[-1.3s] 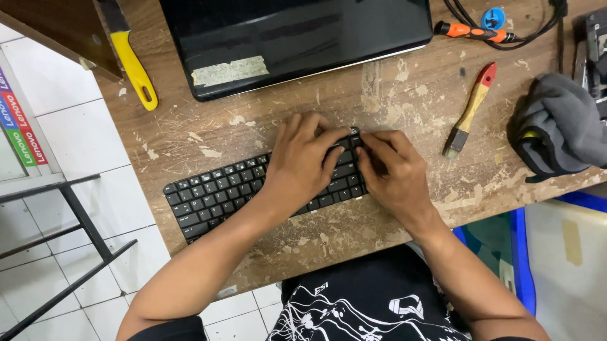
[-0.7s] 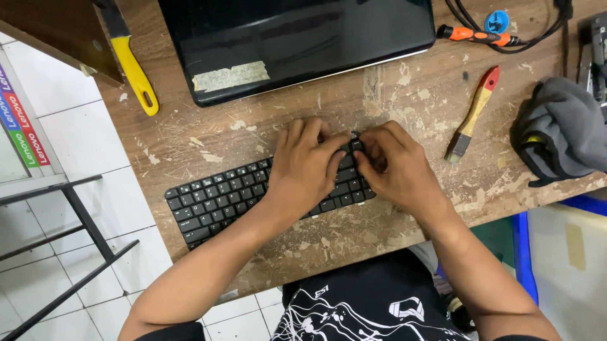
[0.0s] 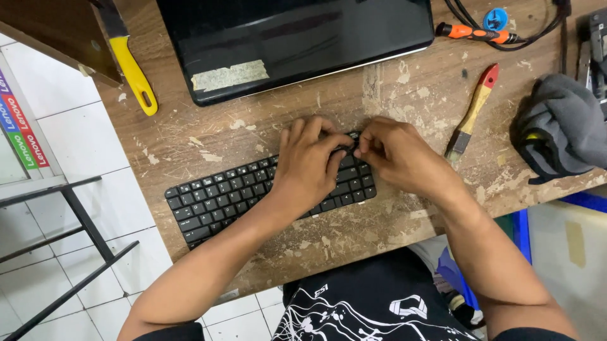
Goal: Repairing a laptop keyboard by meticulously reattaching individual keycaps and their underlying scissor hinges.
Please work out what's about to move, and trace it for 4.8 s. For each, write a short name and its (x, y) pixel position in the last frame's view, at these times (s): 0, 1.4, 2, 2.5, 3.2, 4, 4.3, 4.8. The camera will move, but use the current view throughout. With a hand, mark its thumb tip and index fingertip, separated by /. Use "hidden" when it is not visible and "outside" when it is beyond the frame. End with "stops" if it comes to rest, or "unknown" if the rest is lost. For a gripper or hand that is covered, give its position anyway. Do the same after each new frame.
wooden paintbrush with red tip: (472, 112) (482, 110) (403, 150) (394, 145) (402, 151) (427, 118) (394, 120) (407, 131)
small black keycap: (356, 147) (342, 138) (337, 138) (338, 136) (339, 131) (341, 123) (339, 111) (342, 112)
left hand: (342, 150)/(346, 146) (341, 144)/(350, 128) (333, 140)/(340, 118) (334, 139)/(341, 118) (337, 130)/(341, 121) (333, 123)/(341, 108) (335, 125)/(345, 99) (343, 130)/(338, 97)
right hand: (363, 155)/(361, 151) (465, 123)/(478, 114) (374, 140)/(374, 141) (370, 139)/(375, 142) (371, 145)/(375, 144) (385, 111)/(384, 107) (353, 111)/(356, 107) (361, 111)/(365, 112)

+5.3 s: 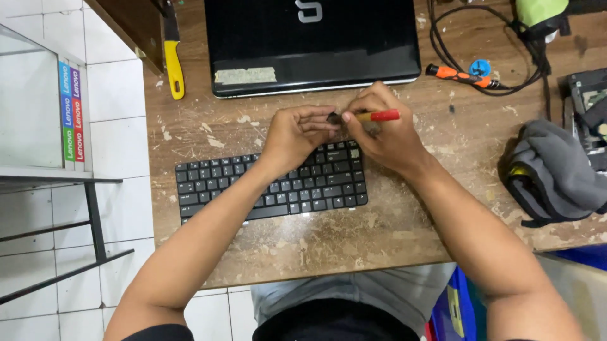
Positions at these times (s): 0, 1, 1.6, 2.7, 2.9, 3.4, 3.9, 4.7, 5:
black laptop keyboard: (272, 184) (272, 184) (267, 182) (268, 185) (268, 185) (261, 190) (254, 191) stops
wooden paintbrush with red tip: (366, 117) (378, 111) stops
small black keycap: (333, 118) (348, 134) (358, 132) (355, 153) (355, 153) (348, 156) (340, 155) (343, 153) (340, 148)
left hand: (335, 137)/(333, 107) (344, 133)/(344, 141) (334, 137)/(330, 128) (345, 152)/(330, 142) (345, 152)/(330, 143) (347, 158)/(331, 146) (327, 154)/(317, 154) (321, 151)/(319, 151) (319, 146)/(316, 146)
right hand: (343, 114)/(348, 116) (361, 132)/(346, 117) (366, 132)/(348, 129) (361, 154)/(358, 141) (359, 154)/(356, 146) (351, 158)/(351, 152) (346, 159)/(343, 155) (345, 158)/(342, 154) (344, 153)/(339, 141)

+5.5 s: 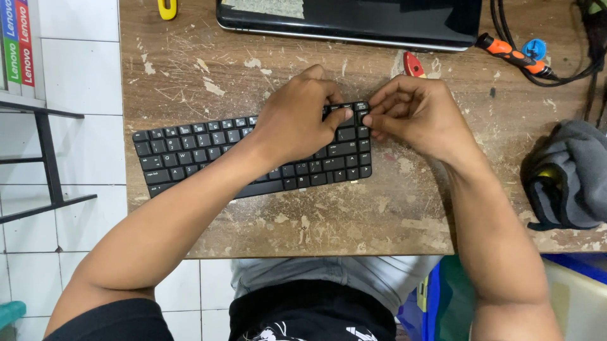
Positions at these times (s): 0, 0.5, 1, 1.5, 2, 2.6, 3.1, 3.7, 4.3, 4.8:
left hand: (339, 112)/(334, 111) (351, 113)/(338, 113) (351, 112)/(337, 112) (347, 106)/(337, 106) (347, 107)/(336, 106) (349, 109)/(335, 107) (346, 110)/(334, 106) (346, 109)/(335, 105) (354, 97)/(337, 97) (363, 98)/(340, 94)
right hand: (365, 126)/(369, 107) (361, 126)/(370, 104) (361, 126)/(373, 107) (365, 121)/(368, 109) (359, 125)/(365, 107) (363, 125)/(367, 106) (371, 128)/(366, 109) (361, 122)/(370, 109) (362, 109)/(359, 116) (366, 107)/(370, 110)

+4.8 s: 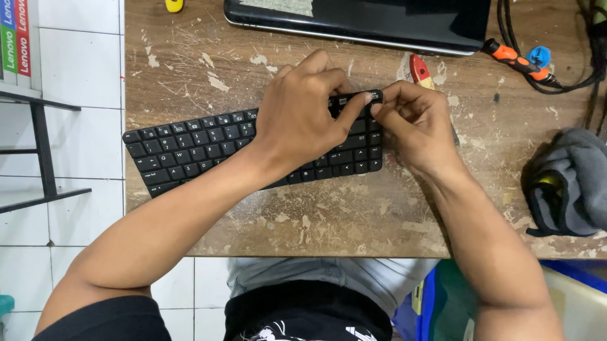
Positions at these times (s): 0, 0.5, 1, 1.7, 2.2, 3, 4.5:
black laptop keyboard: (259, 146) (265, 147) (276, 149) (276, 152) stops
small black keycap: (373, 110) (372, 111) (380, 111) (385, 128) (383, 137) stops
left hand: (370, 98)/(347, 94) (366, 101)/(352, 102) (358, 138)/(359, 103) (358, 143)/(356, 122) (357, 154)/(361, 131) (360, 153)/(362, 135) (348, 120)/(339, 123)
right hand: (371, 108)/(375, 111) (369, 111)/(370, 118) (376, 121)/(373, 101) (369, 139)/(373, 124) (375, 146)/(371, 131) (376, 146)/(371, 133) (363, 140)/(363, 125)

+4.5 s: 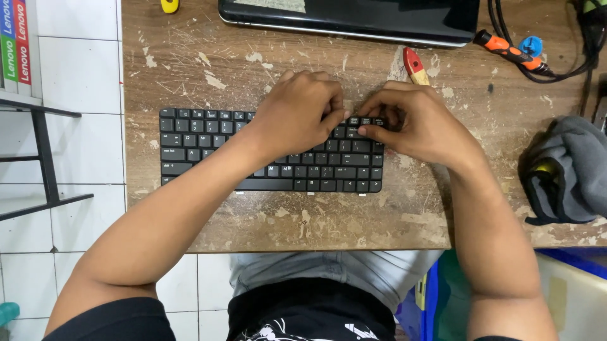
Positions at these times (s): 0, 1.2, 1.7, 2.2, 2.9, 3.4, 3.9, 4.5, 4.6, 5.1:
left hand: (344, 115)/(335, 118) (341, 116)/(333, 118) (346, 102)/(331, 102) (348, 98)/(336, 101) (364, 104)/(339, 109) (383, 136)/(350, 115) (385, 139)/(351, 118) (384, 126)/(349, 116) (363, 107)/(347, 109) (350, 95)/(340, 101)
right hand: (360, 134)/(359, 119) (365, 122)/(359, 112) (369, 119)/(360, 110) (358, 117)/(362, 121) (384, 85)/(369, 119) (411, 101)/(383, 132) (420, 108)/(386, 139) (415, 106)/(381, 134) (411, 96)/(383, 126) (361, 113)/(361, 110)

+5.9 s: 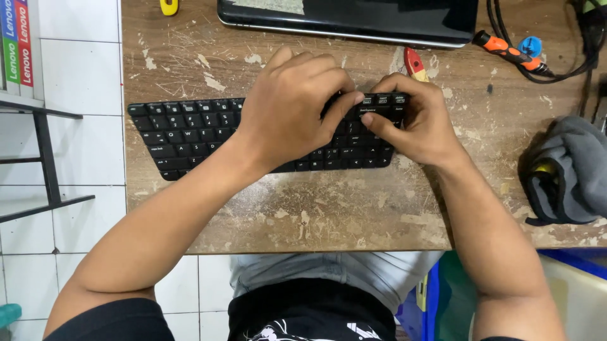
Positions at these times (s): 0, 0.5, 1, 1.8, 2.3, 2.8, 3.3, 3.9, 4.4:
black laptop keyboard: (273, 137) (270, 134) (268, 135) (267, 131) (265, 128) (261, 126) (262, 127) (268, 130) (271, 133)
small black keycap: hidden hidden hidden hidden hidden (373, 103) (369, 107) (374, 110) (377, 119)
left hand: (359, 93)/(340, 97) (380, 110)/(346, 108) (380, 112)/(345, 105) (371, 94)/(340, 100) (363, 89)/(342, 91) (345, 82)/(329, 87) (351, 137)/(352, 106) (356, 135)/(357, 105) (358, 144)/(363, 117)
right hand: (361, 115)/(369, 103) (369, 127)/(374, 111) (369, 120)/(373, 113) (366, 115)/(370, 108) (364, 112)/(370, 114) (390, 77)/(379, 73) (375, 113)/(368, 104) (385, 131)/(374, 119) (386, 140)/(373, 128)

